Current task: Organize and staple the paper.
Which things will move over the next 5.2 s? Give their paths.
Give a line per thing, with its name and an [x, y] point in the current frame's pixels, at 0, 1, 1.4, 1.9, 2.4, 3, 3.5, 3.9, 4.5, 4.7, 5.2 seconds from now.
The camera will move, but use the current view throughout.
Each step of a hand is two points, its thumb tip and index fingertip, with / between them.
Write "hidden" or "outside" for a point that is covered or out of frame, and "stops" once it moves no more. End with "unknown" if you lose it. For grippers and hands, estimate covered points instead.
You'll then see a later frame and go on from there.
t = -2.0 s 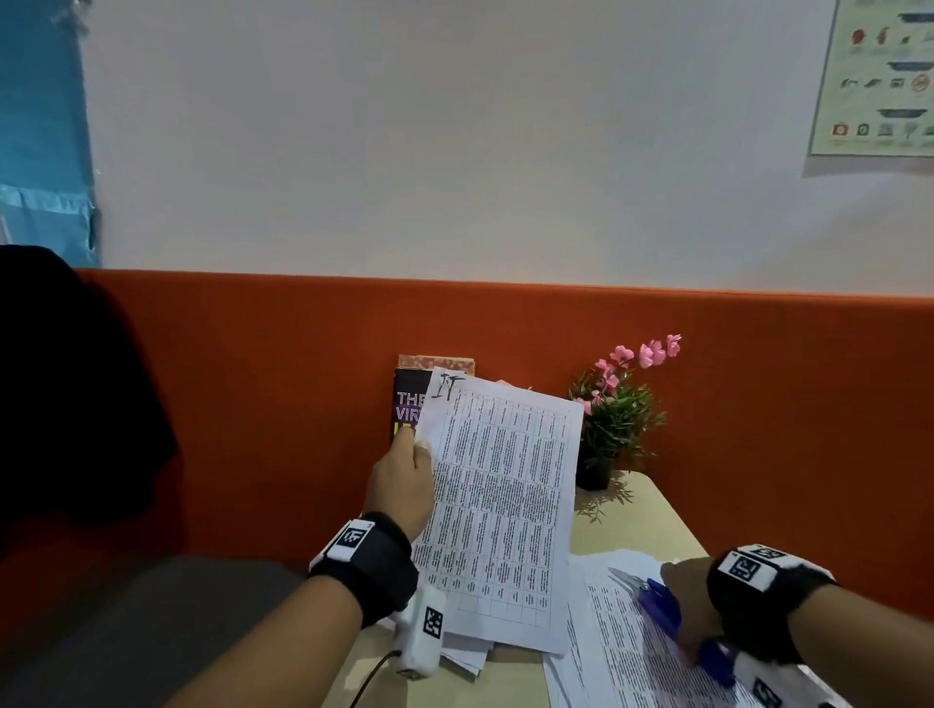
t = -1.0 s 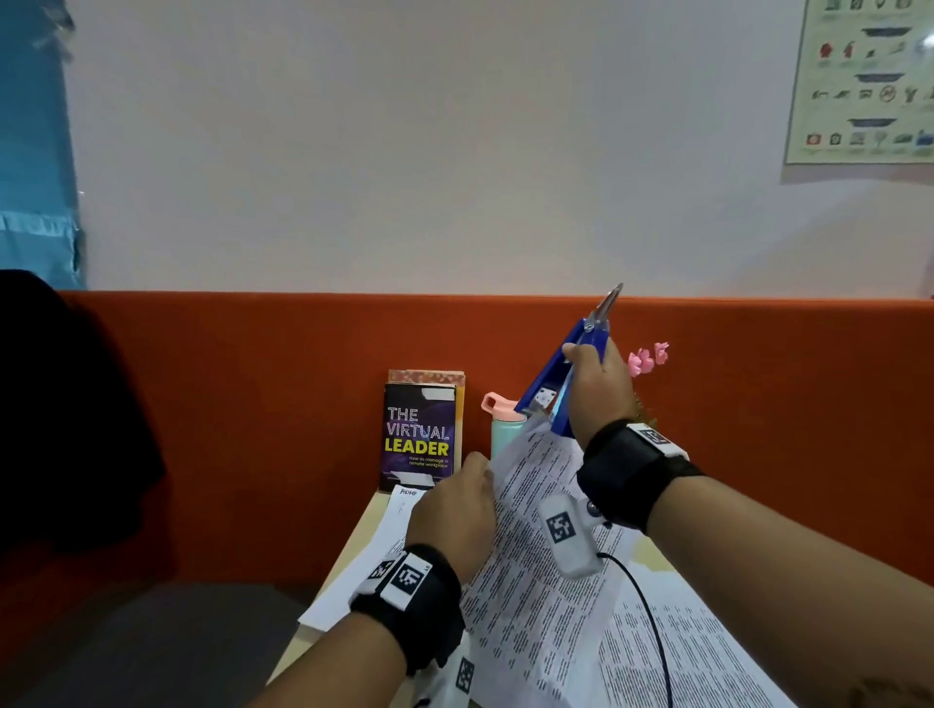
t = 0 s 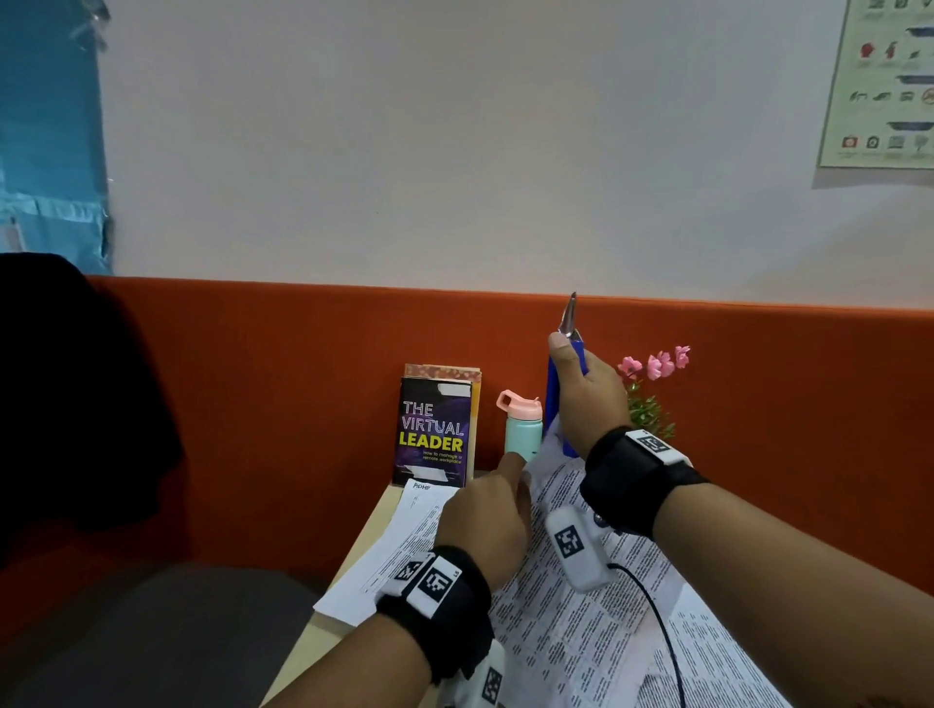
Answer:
blue stapler: [562, 377] [658, 630] [656, 636] [671, 629] [656, 635] [659, 643] [657, 658] [654, 662] [642, 647] [638, 642] [628, 630]
printed paper set marked IT: [581, 599] [465, 557] [459, 547] stops
printed paper set with table: [715, 664] [715, 664] [715, 664] [715, 664] outside outside outside outside outside outside [625, 707]
left hand: [531, 471]/[523, 470] [405, 507]/[398, 500] [500, 577]/[490, 551] [575, 592]/[558, 564] [528, 596]/[521, 572] [555, 594]/[557, 585] [568, 578]/[551, 577] [563, 587]/[553, 588] [559, 586]/[549, 591] [560, 587]/[554, 590] [564, 601]/[559, 600]
right hand: [559, 333]/[566, 382] [607, 583]/[646, 615] [608, 597]/[637, 625] [633, 579]/[658, 600] [623, 576]/[627, 566] [619, 601]/[603, 583] [617, 614]/[591, 604] [610, 606]/[582, 594] [600, 602]/[563, 570] [595, 597]/[563, 570] [585, 558]/[566, 552]

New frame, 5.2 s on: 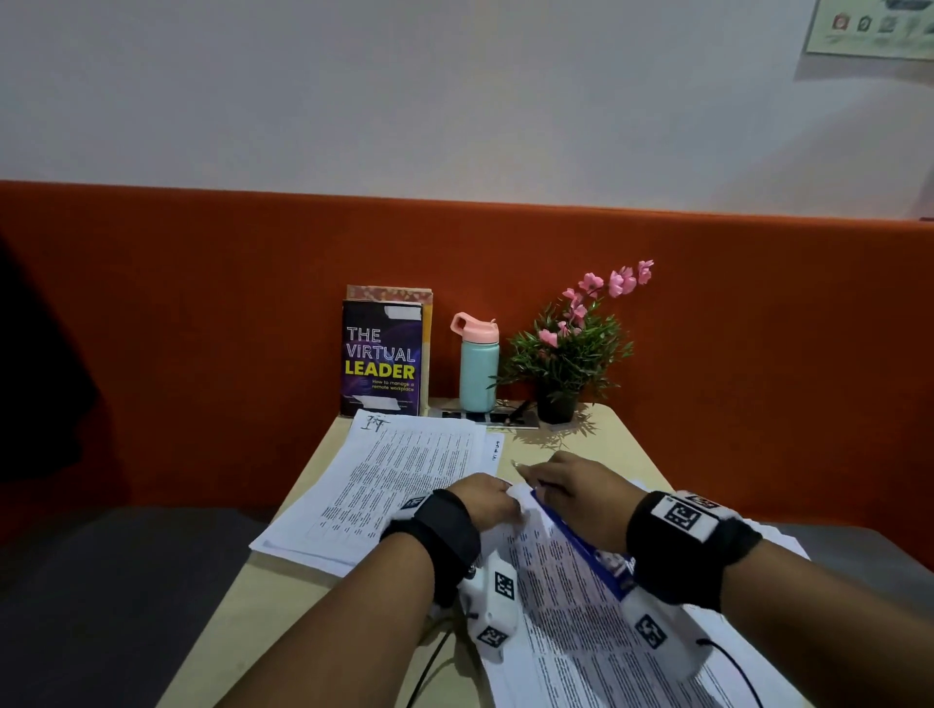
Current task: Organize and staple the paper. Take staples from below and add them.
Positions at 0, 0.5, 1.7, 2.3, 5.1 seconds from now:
blue stapler: [581, 545] [635, 573] [600, 569] [562, 536] hidden
printed paper set with table: [576, 620] [580, 617] [597, 621] [593, 621] hidden
left hand: [518, 520]/[514, 520] [556, 512]/[534, 505] [534, 503]/[508, 490] [527, 516]/[518, 503] unknown
right hand: [540, 480]/[521, 474] [588, 513]/[560, 500] [549, 510]/[523, 478] [529, 487]/[511, 446] unknown

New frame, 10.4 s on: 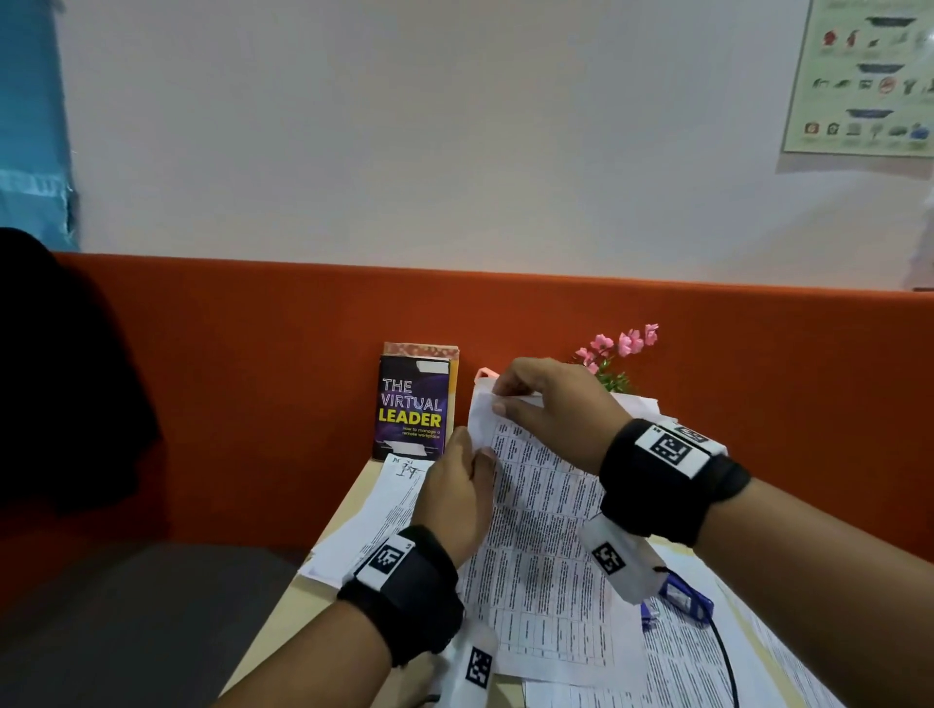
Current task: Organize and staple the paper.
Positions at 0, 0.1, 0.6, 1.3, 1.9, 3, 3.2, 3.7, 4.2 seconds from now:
blue stapler: [671, 596] [671, 596] [671, 596] [671, 596] [671, 596] [629, 582] [634, 580] [642, 362] [512, 340]
printed paper set with table: [552, 540] [547, 542] [544, 540] [558, 551] [535, 506] [514, 505] [510, 509] [535, 511] [562, 542]
left hand: [489, 441]/[484, 468] [491, 444]/[483, 469] [494, 441]/[487, 464] [493, 419]/[494, 425] [442, 403]/[445, 418] [436, 422]/[436, 418] [432, 427]/[435, 432] [458, 432]/[466, 438] [494, 437]/[499, 458]
right hand: [494, 402]/[498, 402] [495, 402]/[495, 403] [498, 385]/[499, 382] [485, 384]/[485, 393] [574, 447]/[569, 427] [597, 568]/[650, 553] [613, 579]/[640, 579] [655, 325]/[649, 339] [517, 295]/[514, 325]

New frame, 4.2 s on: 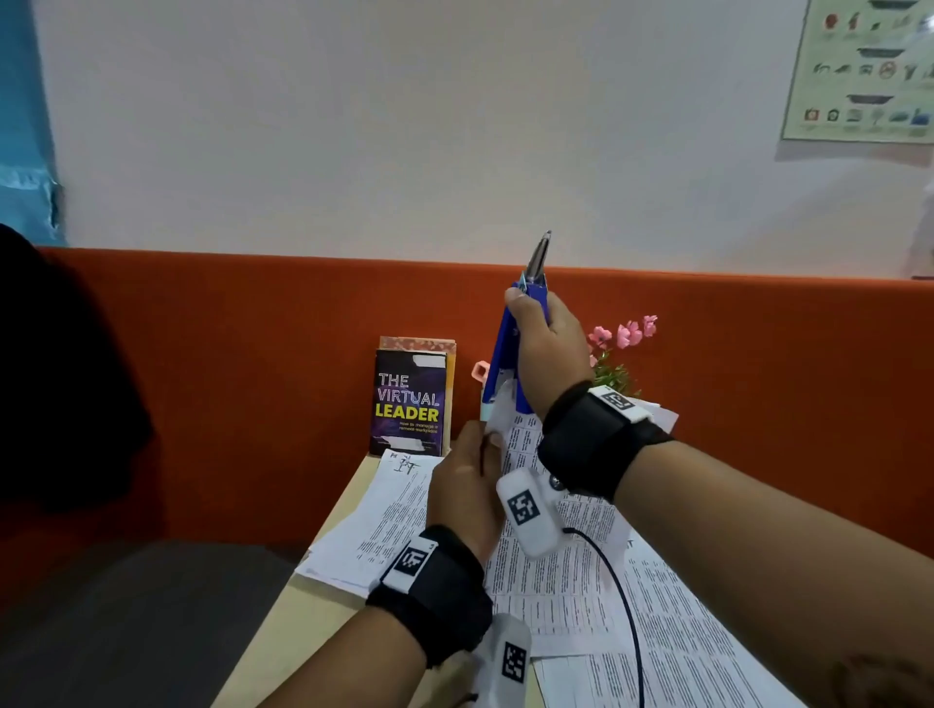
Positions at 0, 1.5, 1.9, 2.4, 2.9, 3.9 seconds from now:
blue stapler: [517, 333] [622, 565] [632, 570] [659, 546] [608, 597] [622, 625]
printed paper set with table: [566, 540] [438, 504] stops
printed paper set with handwritten heading: [671, 642] [671, 642] [671, 642] [702, 550] [615, 603] [544, 582]
left hand: [494, 433]/[499, 453] [447, 449]/[433, 435] [573, 552]/[536, 552] [592, 530]/[565, 511] [553, 558]/[529, 562] [526, 565]/[535, 559]
right hand: [516, 286]/[514, 318] [598, 521]/[606, 550] [617, 524]/[617, 548] [647, 501]/[641, 526] [572, 561]/[581, 543] [572, 574]/[540, 561]

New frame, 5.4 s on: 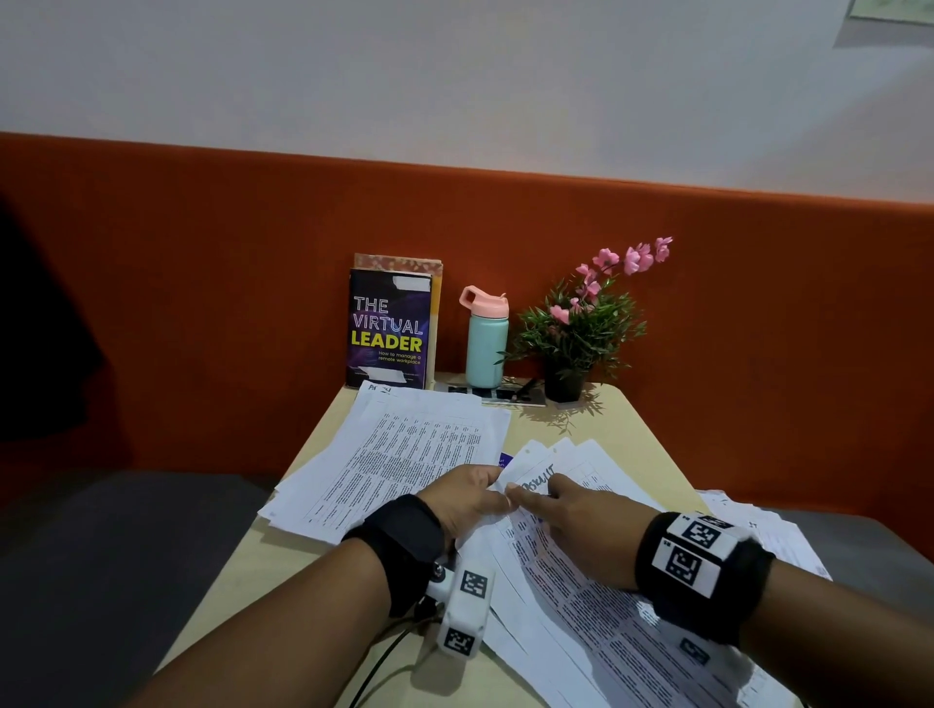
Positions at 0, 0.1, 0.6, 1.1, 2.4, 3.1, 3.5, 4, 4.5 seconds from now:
blue stapler: hidden hidden hidden [638, 563] hidden hidden hidden [639, 575] [614, 557]
printed paper set with handwritten heading: [606, 599] [604, 598] [603, 594] [602, 584] [624, 592] [621, 596] [624, 590] [625, 582] [599, 578]
left hand: [525, 502]/[534, 492] [525, 502]/[533, 493] [526, 503]/[537, 490] [526, 496]/[524, 487] [532, 501]/[544, 492] [534, 505]/[547, 495] [535, 508]/[550, 493] [539, 507]/[537, 496] [527, 494]/[526, 459]
right hand: [560, 526]/[511, 476] [563, 526]/[511, 473] [559, 524]/[507, 473] [564, 489]/[531, 457] [573, 513]/[533, 489] [577, 521]/[536, 488] [567, 517]/[525, 479] [557, 506]/[519, 477] [542, 488]/[511, 449]

